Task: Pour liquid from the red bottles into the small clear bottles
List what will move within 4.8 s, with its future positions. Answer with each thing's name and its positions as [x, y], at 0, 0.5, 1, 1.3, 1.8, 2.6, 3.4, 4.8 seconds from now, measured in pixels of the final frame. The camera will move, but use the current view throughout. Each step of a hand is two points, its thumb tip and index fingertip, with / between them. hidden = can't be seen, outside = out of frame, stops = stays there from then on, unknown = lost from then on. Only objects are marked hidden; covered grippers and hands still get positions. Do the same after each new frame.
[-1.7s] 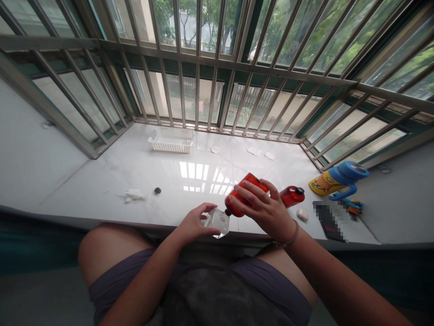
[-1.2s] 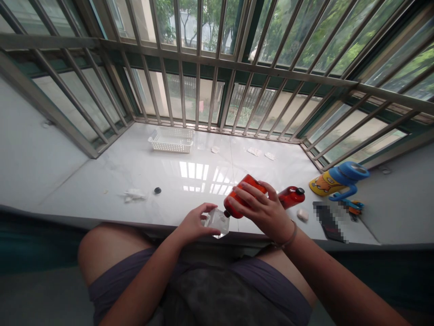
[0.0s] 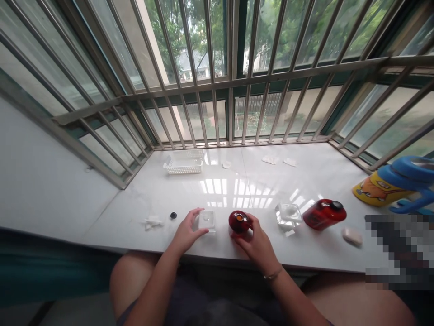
red bottle: [239, 224] [241, 222] [241, 222] [241, 222] [236, 220] [238, 221] [242, 219] [262, 215]
small black bottle cap: [173, 216] [173, 214] [223, 229] [241, 230] [239, 221] [240, 215] [244, 211] [265, 207]
small white bottle top: [156, 223] [156, 223] [156, 223] [156, 223] [156, 223] [156, 223] [156, 223] [201, 213]
left hand: [208, 229]/[203, 211] [176, 216]/[178, 211] [221, 228]/[215, 217] [232, 228]/[229, 220] [238, 230]/[238, 209] [240, 233]/[236, 208] [200, 222]/[196, 201] [205, 219]/[204, 208]
right hand: [235, 234]/[244, 214] [244, 238]/[263, 214] [240, 243]/[240, 229] [244, 235]/[241, 225] [243, 221]/[234, 210] [247, 225]/[255, 215] [239, 225]/[246, 206] [261, 219]/[276, 202]

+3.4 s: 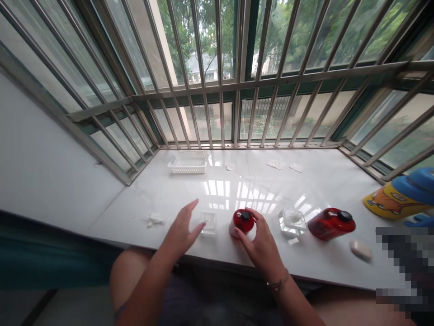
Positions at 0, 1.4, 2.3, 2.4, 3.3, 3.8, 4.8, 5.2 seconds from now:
red bottle: [243, 223] [264, 220] [264, 220] [264, 220] [264, 220] [264, 220] [263, 218] [251, 218]
small clear square bottle: [208, 224] [208, 224] [218, 227] stops
small black bottle cap: [245, 215] [268, 212] stops
small white bottle top: [158, 220] [202, 213] [218, 221] [218, 221] [218, 225] [217, 223] [216, 226] [214, 225]
left hand: [200, 222]/[197, 201] [206, 220]/[205, 209] [222, 236]/[217, 213] [221, 235]/[217, 213] [226, 240]/[217, 214] [226, 239]/[217, 214] [227, 238]/[221, 220] [227, 237]/[220, 219]
right hand: [240, 228]/[248, 210] [262, 224]/[279, 208] [220, 230]/[223, 218] [220, 231]/[224, 218] [220, 234]/[230, 218] [216, 239]/[227, 216] [262, 222]/[262, 206] [249, 225]/[248, 208]

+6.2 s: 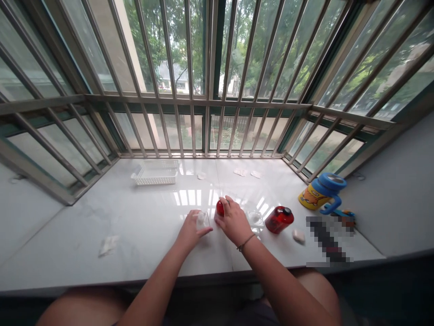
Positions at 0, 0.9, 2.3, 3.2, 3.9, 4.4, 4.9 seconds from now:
red bottle: [221, 209] [223, 212] [223, 212] [230, 215] [256, 190] stops
red bottle: [279, 219] [279, 219] [256, 201] [208, 187] stops
small clear square bottle: [202, 221] [202, 222] [202, 222] [214, 215] [242, 198] [240, 189] [240, 191]
small clear square bottle: [256, 221] [237, 191] [186, 196] stops
small white bottle top: [201, 218] [201, 220] [201, 220] [214, 212] [242, 195] hidden hidden
left hand: [210, 228]/[205, 216] [211, 230]/[204, 217] [210, 230]/[203, 219] [223, 222]/[218, 213] [248, 204]/[241, 192] [246, 194]/[239, 184] [246, 193]/[239, 184]
right hand: [219, 217]/[220, 198] [236, 191]/[239, 185] [255, 200]/[259, 191] [226, 204]/[224, 209] [247, 192]/[243, 193] [262, 202]/[248, 193] unknown

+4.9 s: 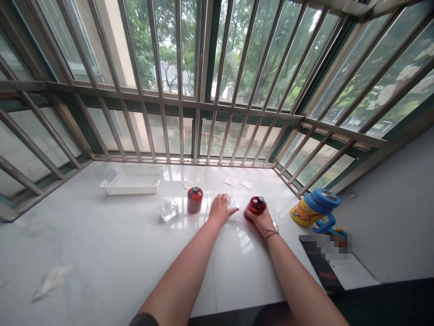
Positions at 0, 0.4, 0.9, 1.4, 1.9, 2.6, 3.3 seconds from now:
small clear square bottle: [230, 205] [226, 205] [220, 213] stops
left hand: [237, 208]/[229, 197] [231, 209]/[225, 198] [221, 262]/[225, 258] outside outside outside outside

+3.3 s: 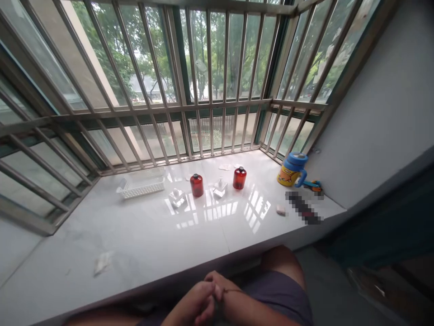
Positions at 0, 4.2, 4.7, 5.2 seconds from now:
black smartphone: [303, 208] hidden hidden [297, 201]
left hand: [213, 281]/[220, 300] [211, 320]/outside [202, 258]/[208, 259] [187, 193]/[174, 190]

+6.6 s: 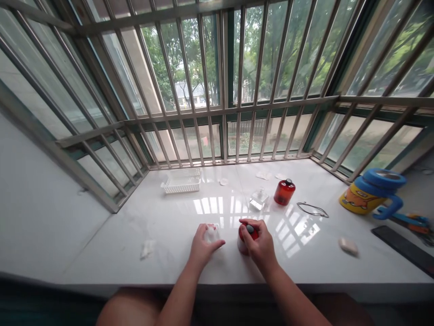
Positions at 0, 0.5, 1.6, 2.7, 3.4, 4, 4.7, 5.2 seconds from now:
left hand: [223, 242]/[214, 231] [223, 241]/[217, 230] [220, 236]/[218, 231] [223, 236]/[215, 229] [222, 234]/[214, 227] stops

